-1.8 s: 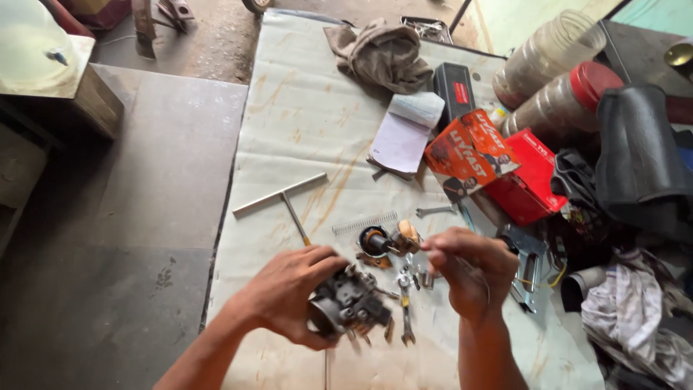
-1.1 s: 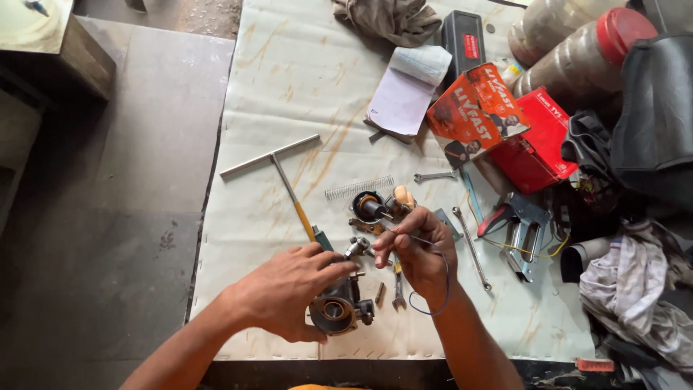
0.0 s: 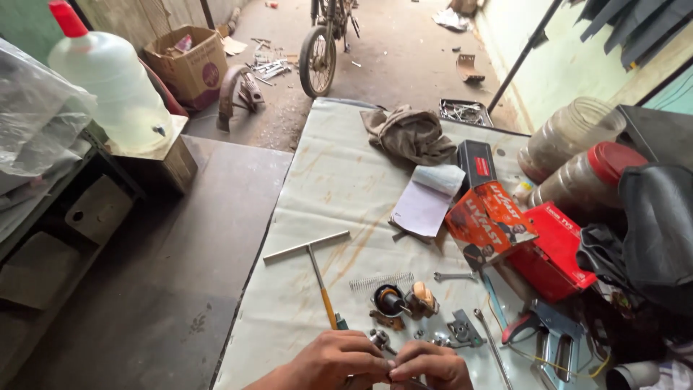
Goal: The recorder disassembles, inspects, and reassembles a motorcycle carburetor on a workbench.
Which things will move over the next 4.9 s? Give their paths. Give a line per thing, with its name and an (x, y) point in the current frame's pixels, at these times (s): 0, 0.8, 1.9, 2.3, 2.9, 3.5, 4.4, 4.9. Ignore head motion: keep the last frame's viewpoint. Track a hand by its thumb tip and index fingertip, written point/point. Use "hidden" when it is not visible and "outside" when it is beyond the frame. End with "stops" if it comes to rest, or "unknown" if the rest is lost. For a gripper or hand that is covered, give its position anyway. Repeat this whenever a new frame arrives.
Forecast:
thin blue wire: (403, 379) (435, 345) (405, 353) (428, 347) (384, 356) (436, 352) (471, 355) (490, 353)
left hand: (374, 378)/(382, 370) (322, 314)/(321, 306) (344, 358)/(348, 345) (320, 322)/(322, 316) (357, 367)/(355, 364) (302, 292)/(308, 297) (330, 350)/(337, 339) unknown
right hand: (397, 379)/(399, 374) (444, 346)/(443, 343) (406, 356)/(403, 356) (426, 348)/(422, 344) (393, 367)/(395, 361) (441, 334)/(432, 326) (473, 350)/(465, 334) (466, 337)/(456, 330)

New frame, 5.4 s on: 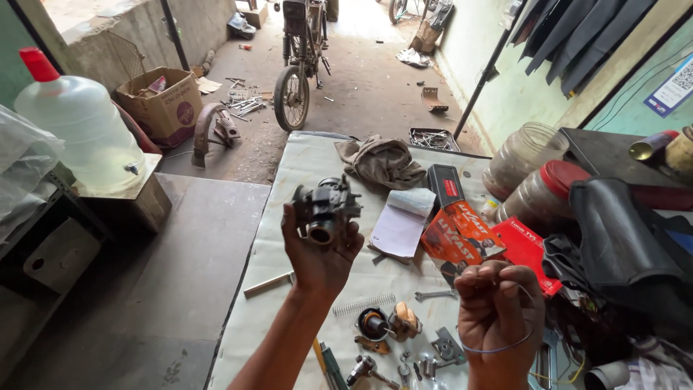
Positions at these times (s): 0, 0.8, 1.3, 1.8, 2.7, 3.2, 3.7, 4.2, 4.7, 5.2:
grey metal carburetor body: (325, 211) (352, 236) (355, 244) (367, 246) (360, 264) (375, 272) (374, 274) (341, 288) (326, 315) (323, 306)
thin blue wire: (528, 323) (461, 292) (472, 292) (459, 295) (456, 315) (441, 307) (426, 303) (384, 299) (376, 307) (373, 306)
left hand: (284, 207)/(335, 205) (336, 245)/(347, 220) (341, 263)/(350, 218) (367, 283)/(366, 210) (371, 289)/(353, 218) (383, 303)/(372, 234) (384, 301)/(375, 233) (349, 334)/(343, 253) (322, 346)/(328, 280) (317, 346)/(328, 275)
right hand: (507, 290)/(502, 279) (441, 268)/(445, 261) (443, 263)/(444, 263) (434, 266)/(442, 263) (433, 288)/(450, 286) (419, 280)/(436, 282) (409, 278)/(425, 278) (378, 283)/(380, 279) (356, 303)/(358, 296) (350, 300)/(353, 293)

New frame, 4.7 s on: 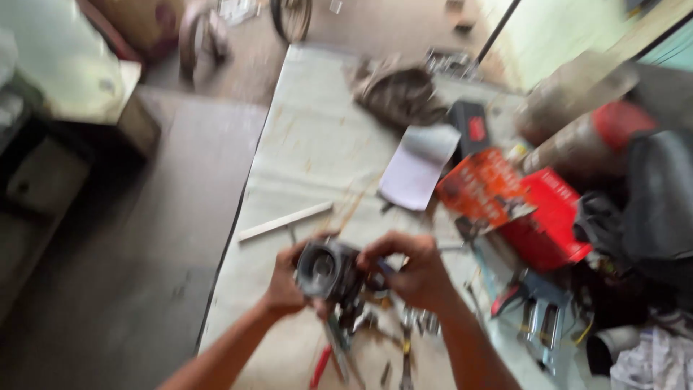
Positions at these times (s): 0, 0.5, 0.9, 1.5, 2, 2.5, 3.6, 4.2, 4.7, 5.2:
grey metal carburetor body: (330, 275) (328, 267) (325, 265) (326, 268) (328, 270) (328, 274) (321, 272) (321, 276) (321, 296) (313, 278)
thin blue wire: (388, 270) (385, 269) (377, 275) (379, 279) (376, 280) (372, 288) (457, 297) (428, 290) (424, 301) (463, 266)
left hand: (325, 310)/(332, 232) (319, 311)/(333, 227) (317, 303)/(332, 228) (319, 306)/(334, 231) (318, 313)/(335, 234) (319, 318)/(334, 236) (288, 309)/(330, 231) (306, 320)/(323, 229) (296, 335)/(337, 258) (277, 312)/(326, 240)
right hand: (365, 264)/(368, 257) (358, 261)/(362, 253) (356, 259)/(357, 254) (360, 276)/(355, 269) (354, 276)/(359, 271) (356, 279)/(359, 273) (421, 275)/(423, 265) (397, 257)/(388, 254) (402, 278)/(398, 284) (434, 238)/(422, 217)

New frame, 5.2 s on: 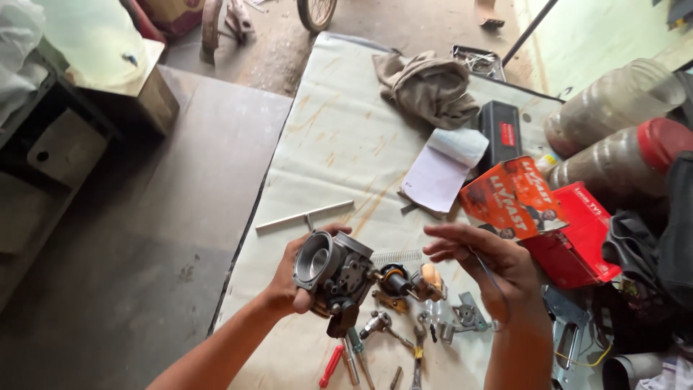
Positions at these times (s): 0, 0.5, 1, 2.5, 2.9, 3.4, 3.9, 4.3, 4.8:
grey metal carburetor body: (334, 275) (336, 265) (335, 261) (329, 270) (336, 274) (344, 272) (345, 274) (346, 277) (349, 279)
thin blue wire: (489, 277) (475, 233) (454, 241) (433, 303) (382, 289) (382, 272) stops
left hand: (298, 306)/(347, 238) (307, 287)/(344, 225) (316, 277)/(344, 224) (282, 293)/(350, 228) (297, 307)/(354, 235) (329, 319)/(348, 228) (336, 324)/(351, 230) (339, 331)/(352, 233) (342, 328)/(355, 236)
right hand: (461, 246)/(449, 224) (494, 220)/(468, 199) (481, 226)/(481, 216) (440, 257)/(438, 254) (397, 288)/(386, 272) (377, 280)/(378, 269) (381, 285)/(376, 273) (376, 289)/(374, 276) (383, 285)/(379, 275)

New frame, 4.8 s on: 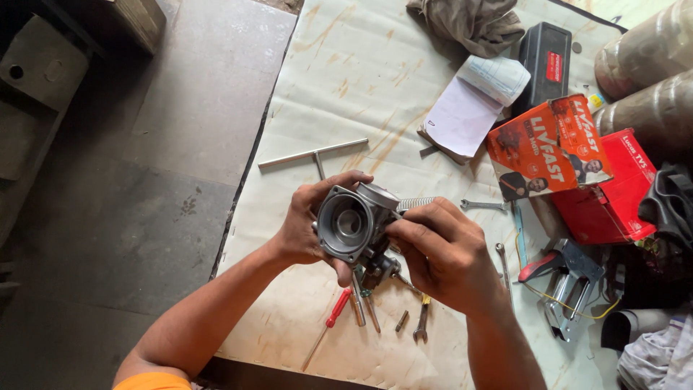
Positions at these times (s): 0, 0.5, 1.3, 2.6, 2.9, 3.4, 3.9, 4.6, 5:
grey metal carburetor body: (358, 226) (364, 226) (376, 244) (374, 240) (356, 238) (348, 250) (350, 265) (352, 255) (355, 240)
thin blue wire: (396, 219) (401, 225) (413, 208) (415, 231) (455, 239) (430, 275) (435, 304) (434, 281) (414, 258)
left hand: (348, 278)/(368, 177) (346, 266)/(376, 202) (393, 296)/(380, 198) (385, 287)/(374, 195) (351, 285)/(356, 183) (327, 294)/(356, 196) (316, 327)/(360, 212) (327, 321)/(361, 202) (337, 296)/(357, 187)
right hand: (398, 235)/(395, 226) (400, 231)/(399, 220) (417, 237)/(412, 227) (421, 237)/(424, 225) (458, 235)/(470, 226) (424, 275)/(442, 260) (454, 293)/(457, 282) (432, 276)/(449, 265) (415, 265)/(414, 254)

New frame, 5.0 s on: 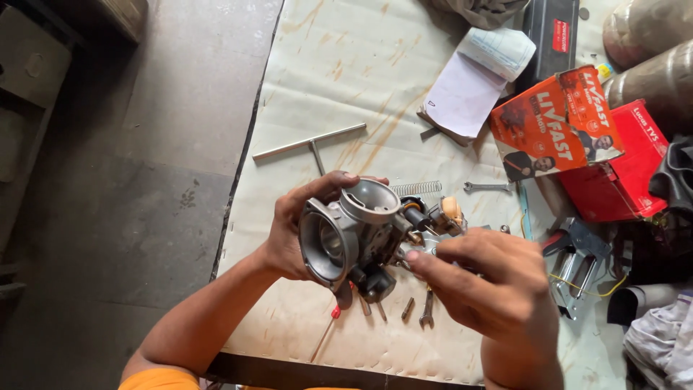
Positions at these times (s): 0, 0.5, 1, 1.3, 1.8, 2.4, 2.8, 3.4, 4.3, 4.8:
grey metal carburetor body: (354, 236) (350, 232) (350, 234) (350, 234) (357, 233) (359, 228) (356, 212) (374, 214) (386, 224) (386, 221)
thin blue wire: (417, 255) (453, 235) (447, 237) (437, 234) (429, 226) (415, 233) hidden hidden hidden hidden
left hand: (338, 295)/(354, 179) (337, 290)/(351, 169) (330, 292)/(350, 169) (332, 293)/(353, 169) (345, 293)/(360, 169) (351, 291)/(364, 165) (370, 231)/(368, 184) (374, 209)/(388, 210) (389, 227)/(376, 212) (392, 226)/(375, 211)
right hand: (418, 260)/(417, 252) (412, 253)/(419, 249) (413, 255)/(421, 252) (414, 255)/(419, 247) (414, 251)/(419, 239) (408, 252)/(405, 235) (404, 226)/(393, 213) (416, 223)/(409, 204) (427, 228)/(420, 213) (426, 223)/(420, 208)

